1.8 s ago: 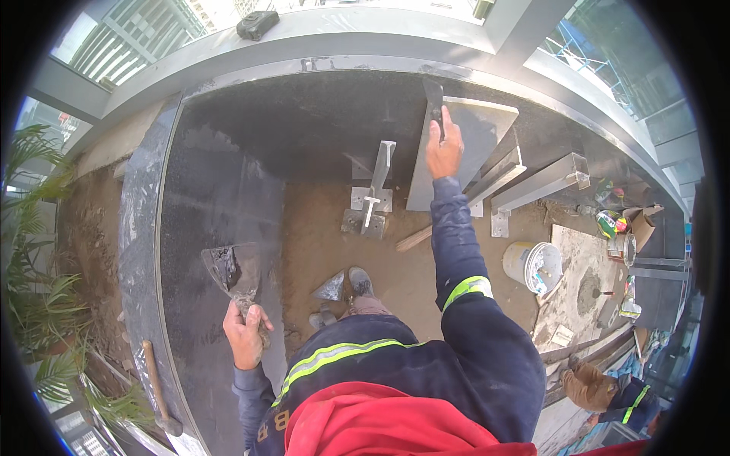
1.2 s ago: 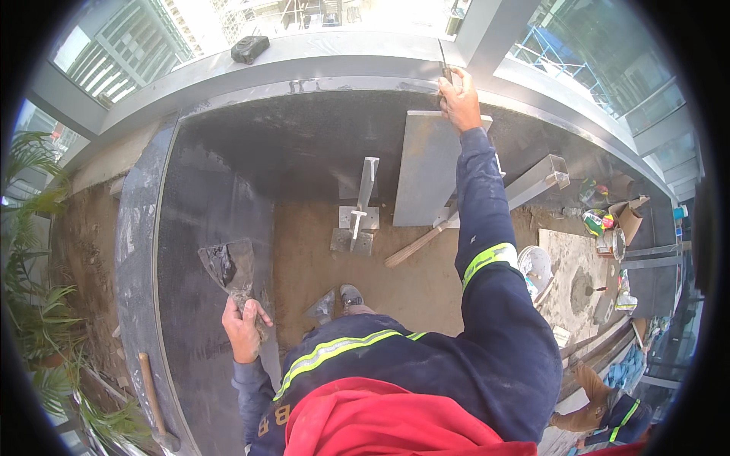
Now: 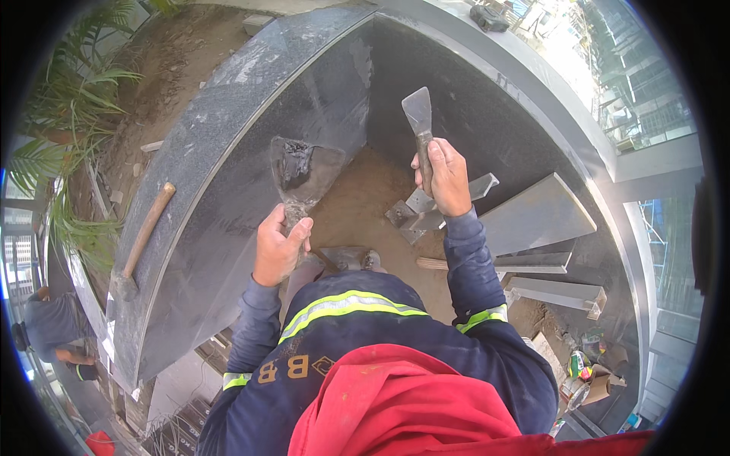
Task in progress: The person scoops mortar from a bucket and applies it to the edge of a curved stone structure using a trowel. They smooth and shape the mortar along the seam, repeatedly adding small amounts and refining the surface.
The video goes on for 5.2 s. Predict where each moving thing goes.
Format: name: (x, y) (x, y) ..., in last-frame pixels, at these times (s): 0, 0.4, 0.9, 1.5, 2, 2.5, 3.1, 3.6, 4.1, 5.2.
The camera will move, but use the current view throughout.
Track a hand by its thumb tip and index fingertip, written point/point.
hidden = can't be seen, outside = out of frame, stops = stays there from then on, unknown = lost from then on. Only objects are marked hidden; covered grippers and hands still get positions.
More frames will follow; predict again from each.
wide metal scraper with dark mortar: (300, 198) (247, 171) (250, 148) (212, 64) (209, 72) stops
narrow metal putty knife: (423, 137) (339, 138) (294, 137) (399, 58) (397, 37) (387, 39) (382, 32) (384, 39) (381, 38) (374, 51)
left hand: (309, 219)/(304, 221) (247, 201)/(238, 208) (248, 180)/(239, 176) (218, 73)/(210, 84) (213, 75)/(205, 93) stops
right hand: (432, 143)/(418, 147) (348, 151)/(346, 126) (313, 152)/(296, 125) (413, 56)/(394, 62) (401, 41)/(395, 43) (393, 43)/(390, 38) (386, 38)/(387, 34) (389, 45)/(388, 38) (385, 45)/(384, 38) (376, 61)/(377, 52)

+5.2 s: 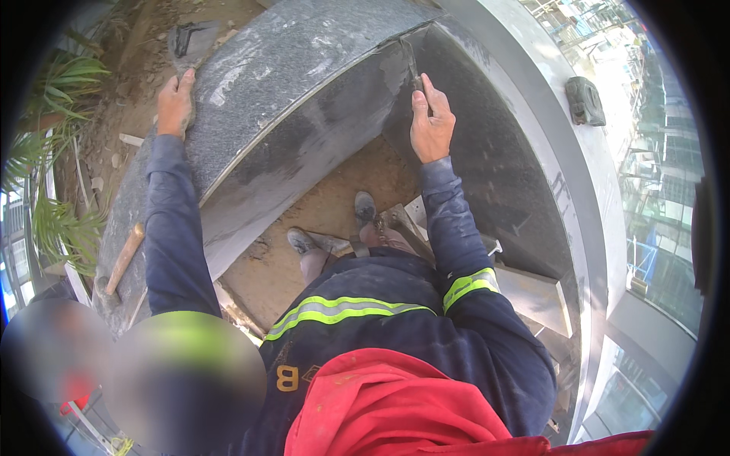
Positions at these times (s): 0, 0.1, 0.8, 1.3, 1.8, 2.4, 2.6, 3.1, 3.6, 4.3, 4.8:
wide metal scraper with dark mortar: (186, 60) (183, 62) (186, 61) (185, 61) (188, 60) (193, 52) (195, 54) (188, 72) (202, 56) (194, 56) (191, 54)
narrow metal putty knife: (415, 75) (412, 68) (393, 77) (385, 94) (407, 85) (458, 20) (456, 11) (431, 32) (433, 37) (413, 36) (451, 38)
left hand: (189, 69)/(186, 88) (188, 70)/(186, 89) (189, 69)/(185, 90) (188, 70)/(184, 89) (193, 69)/(189, 89) (200, 64)/(194, 71) (201, 64)/(193, 67) (198, 66)/(199, 69) (213, 57)/(201, 58) (201, 65)/(188, 67) (198, 66)/(195, 79)
right hand: (412, 93)/(419, 77) (412, 85)/(418, 71) (391, 94)/(400, 76) (380, 113)/(390, 91) (411, 104)/(415, 84) (469, 17)/(476, 22) (463, 6)/(476, 12) (435, 35)/(449, 34) (438, 39)/(449, 40) (432, 30)/(410, 24) (460, 51)/(452, 27)

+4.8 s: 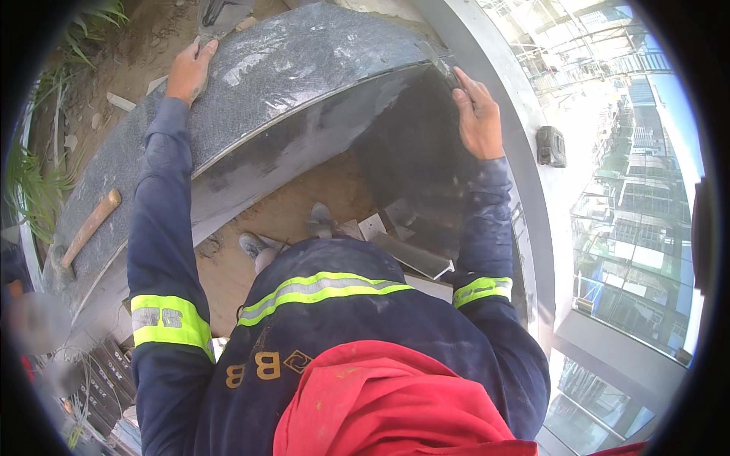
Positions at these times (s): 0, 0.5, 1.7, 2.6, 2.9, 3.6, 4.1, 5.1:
wide metal scraper with dark mortar: (212, 27) (205, 33) (203, 34) (204, 34) (207, 32) (205, 33) (206, 35) (235, 25)
narrow metal putty knife: (453, 79) (428, 86) (420, 83) (409, 72) (411, 71) (412, 98) (396, 106) (276, 20)
left hand: (216, 42)/(205, 54) (206, 44)/(193, 65) (204, 45)/(202, 57) (206, 44)/(201, 58) (209, 43)/(198, 63) (205, 44)/(192, 64) (209, 44)/(194, 65) (237, 43)/(225, 45)
right hand: (458, 91)/(457, 70) (428, 95)/(428, 87) (415, 92)/(421, 83) (393, 81)/(412, 78) (393, 81)/(411, 78) (402, 109)/(411, 100) (388, 119)/(401, 109) (280, 23)/(279, 17)

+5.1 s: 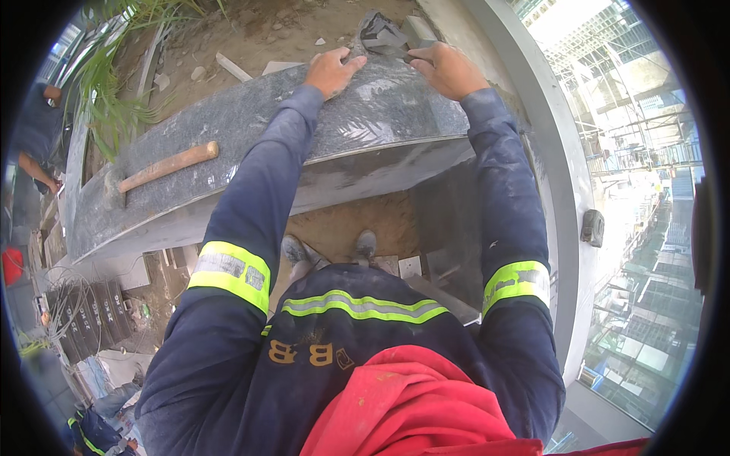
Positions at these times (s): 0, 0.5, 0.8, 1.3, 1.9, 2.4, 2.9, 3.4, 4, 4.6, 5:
wide metal scraper with dark mortar: (365, 44) (354, 45) (345, 41) stops
narrow metal putty knife: (411, 57) (504, 176) (498, 155) (475, 163) (470, 163) (495, 154) (469, 154) (478, 149) (467, 154) (471, 162) (450, 143)
left hand: (365, 62)/(348, 59) (355, 57)/(339, 60) (345, 52)/(329, 61) stops
right hand: (415, 62)/(412, 55) (505, 186)/(506, 175) (495, 166)/(498, 158) (470, 174)/(480, 165) (467, 174)/(473, 164) (494, 157)/(497, 152) (460, 164)/(472, 158) (472, 156)/(483, 151) (459, 162)/(468, 154) (465, 170)/(469, 161) (440, 149)/(454, 145)

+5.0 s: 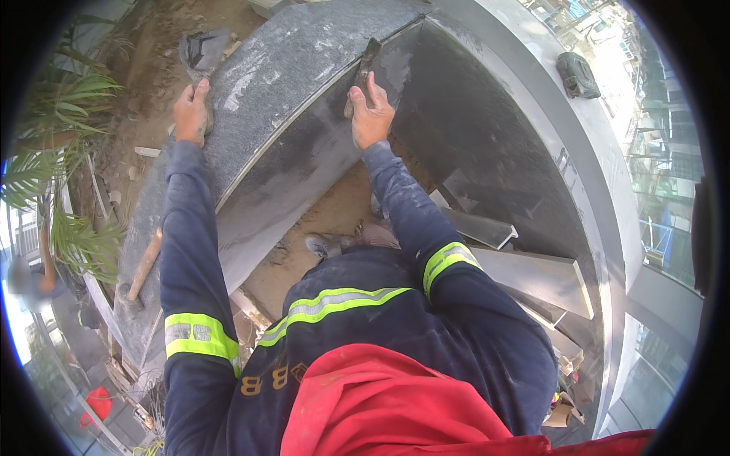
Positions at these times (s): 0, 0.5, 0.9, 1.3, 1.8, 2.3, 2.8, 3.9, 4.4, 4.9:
wide metal scraper with dark mortar: (200, 71) (198, 70) (197, 71) (199, 67) (192, 75) (195, 73) (209, 99) (241, 146) (252, 170) (214, 167)
narrow metal putty knife: (362, 76) (379, 78) (357, 106) (382, 92) (432, 59) (410, 65) (423, 94) (353, 130) (289, 230) (316, 111)
left hand: (205, 79)/(202, 98) (201, 80)/(201, 98) (201, 83)/(204, 95) (202, 81)/(205, 88) (196, 88)/(201, 95) (199, 83)/(204, 92) (212, 113)/(227, 116) (222, 177)/(267, 172) (236, 195)/(278, 198) (218, 200)/(204, 191)
right hand: (353, 89)/(369, 75) (373, 92)/(384, 78) (358, 127)/(362, 108) (391, 108)/(387, 89) (433, 67)/(438, 62) (416, 76)/(420, 67) (423, 114)/(422, 91) (358, 152)/(349, 121) (309, 233)/(305, 246) (338, 129)/(310, 96)

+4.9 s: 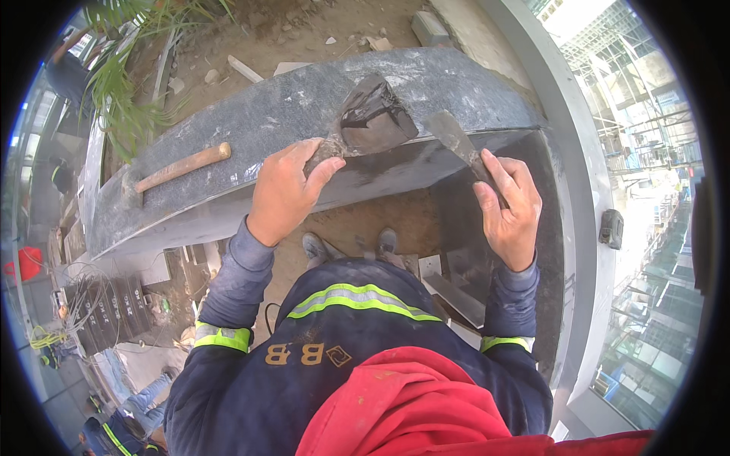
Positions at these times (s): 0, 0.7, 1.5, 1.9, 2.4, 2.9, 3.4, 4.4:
wide metal scraper with dark mortar: (351, 135) (287, 96) (263, 61) stops
narrow metal putty knife: (474, 162) (486, 174) (483, 159) (475, 155) (452, 160) (458, 155) (418, 161) (426, 163)
left hand: (339, 164)/(321, 145) (281, 124)/(265, 122) (261, 69)/(250, 78) (258, 70)/(247, 78) (261, 68)/(248, 76) stops
right hand: (477, 183)/(483, 152) (492, 196)/(496, 172) (481, 169)/(483, 158) (470, 164)/(477, 154) (442, 171)/(457, 160) (448, 163)/(462, 154) (403, 168)/(424, 158) (414, 173)/(428, 161)

